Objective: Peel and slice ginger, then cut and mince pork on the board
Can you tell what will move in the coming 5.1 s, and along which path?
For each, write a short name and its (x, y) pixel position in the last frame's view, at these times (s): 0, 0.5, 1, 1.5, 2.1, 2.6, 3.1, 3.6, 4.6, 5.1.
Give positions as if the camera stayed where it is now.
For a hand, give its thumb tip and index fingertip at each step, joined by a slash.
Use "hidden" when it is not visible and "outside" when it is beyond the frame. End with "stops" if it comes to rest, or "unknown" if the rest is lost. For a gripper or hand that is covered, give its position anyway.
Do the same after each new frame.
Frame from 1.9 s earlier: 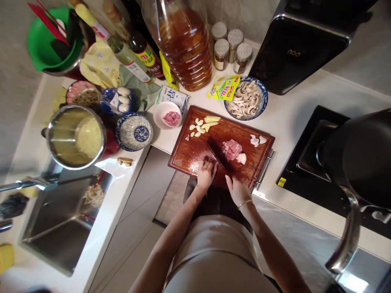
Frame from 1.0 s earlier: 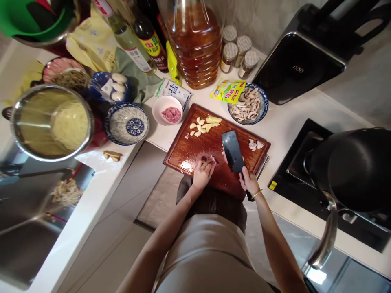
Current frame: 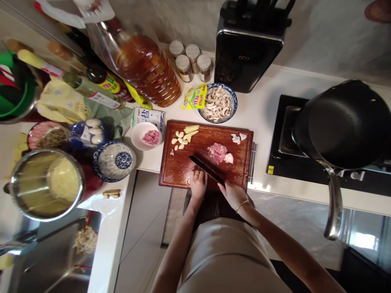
dark-bladed cleaver: (208, 169) (214, 156) (208, 162) (225, 169) (209, 164) (221, 162) (209, 163) (208, 164) (217, 151) (204, 166)
right hand: (218, 182)/(223, 185) (229, 165)/(231, 176) (221, 177)/(227, 178) (239, 184)/(243, 184) (219, 180)/(224, 180) (236, 174)/(237, 181) (221, 182)/(225, 184) (219, 180)/(224, 184) (231, 160)/(230, 173) (216, 180)/(223, 181)

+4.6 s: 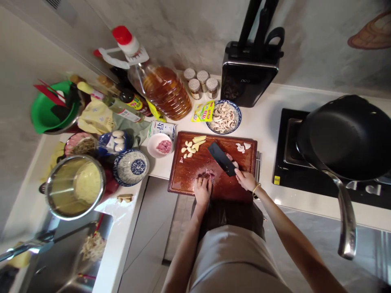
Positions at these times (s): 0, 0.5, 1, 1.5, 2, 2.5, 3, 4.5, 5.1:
dark-bladed cleaver: (223, 160) (210, 174) (231, 180) (223, 168) (214, 175) (211, 174) (217, 171) (217, 173) (227, 173)
right hand: (236, 169)/(236, 182) (222, 188)/(228, 189) (247, 196)/(249, 199) (237, 185)/(239, 187) (228, 189)/(233, 192) (225, 188)/(232, 191) (228, 184)/(230, 186) (226, 188)/(231, 190) (238, 189)/(239, 189)

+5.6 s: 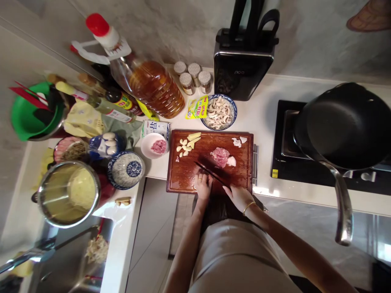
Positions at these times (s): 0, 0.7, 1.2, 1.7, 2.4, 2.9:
dark-bladed cleaver: (212, 171) (209, 165) (215, 165) (227, 175) (213, 170) (212, 170)
right hand: (224, 186)/(230, 190) (220, 180)/(224, 183) (227, 182)/(229, 182) (242, 191)/(244, 193) (226, 189)/(230, 190) (222, 187)/(227, 190)

